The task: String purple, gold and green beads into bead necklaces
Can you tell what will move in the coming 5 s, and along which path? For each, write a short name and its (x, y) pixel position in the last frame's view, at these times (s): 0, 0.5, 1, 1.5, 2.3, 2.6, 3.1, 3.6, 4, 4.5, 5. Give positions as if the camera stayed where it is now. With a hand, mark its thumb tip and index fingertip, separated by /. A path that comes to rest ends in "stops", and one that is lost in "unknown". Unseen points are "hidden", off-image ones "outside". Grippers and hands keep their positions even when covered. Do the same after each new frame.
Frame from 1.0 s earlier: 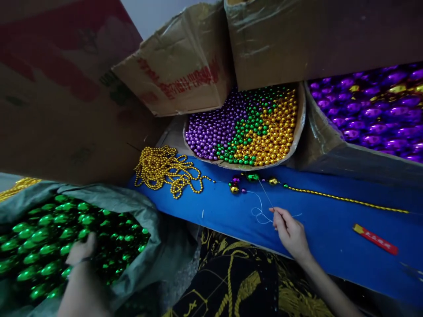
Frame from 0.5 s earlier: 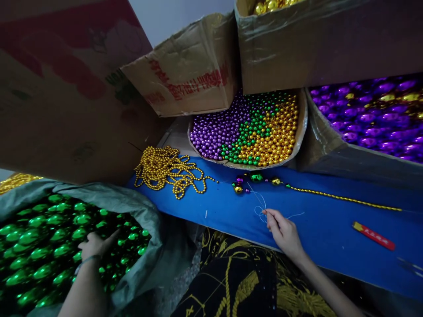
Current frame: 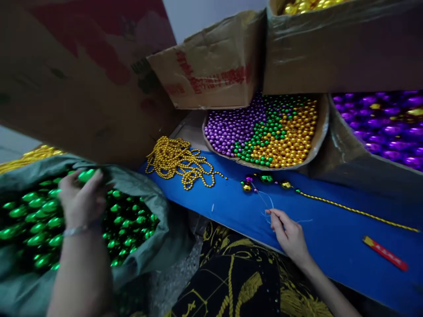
large shiny green bead: (88, 176) (236, 173) (235, 171) (240, 175) (236, 178) (250, 187) (252, 191) (256, 195) (268, 197) (289, 197) (289, 193)
long needle with white thread: (271, 204) (268, 206) (268, 205) (268, 203) (268, 204) (268, 203) (269, 206) (270, 206) (276, 206) (291, 201) (293, 198)
left hand: (108, 168)/(105, 162) (226, 162)/(240, 165) (228, 164)/(243, 171) (229, 165)/(248, 174) (245, 186)/(239, 167) (254, 198)/(254, 179) (255, 203)/(247, 172) (258, 211)/(251, 176) (265, 209)/(263, 175) (271, 156)/(273, 156) (275, 157)/(278, 156)
right hand: (273, 217)/(267, 213) (276, 217)/(270, 212) (277, 217)/(270, 211) (277, 216)/(270, 210) (278, 217)/(271, 210) (275, 213)/(269, 207) (277, 215)/(271, 211) (275, 215)/(269, 212) (278, 212)/(273, 212) (295, 211)/(290, 213) (296, 207)/(290, 208)

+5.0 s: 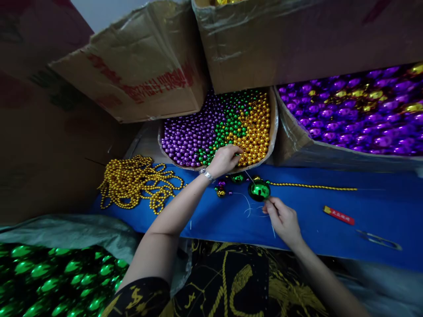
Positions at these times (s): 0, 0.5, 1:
left hand: (240, 157)/(243, 155) (236, 150)/(237, 148) (233, 147)/(236, 146)

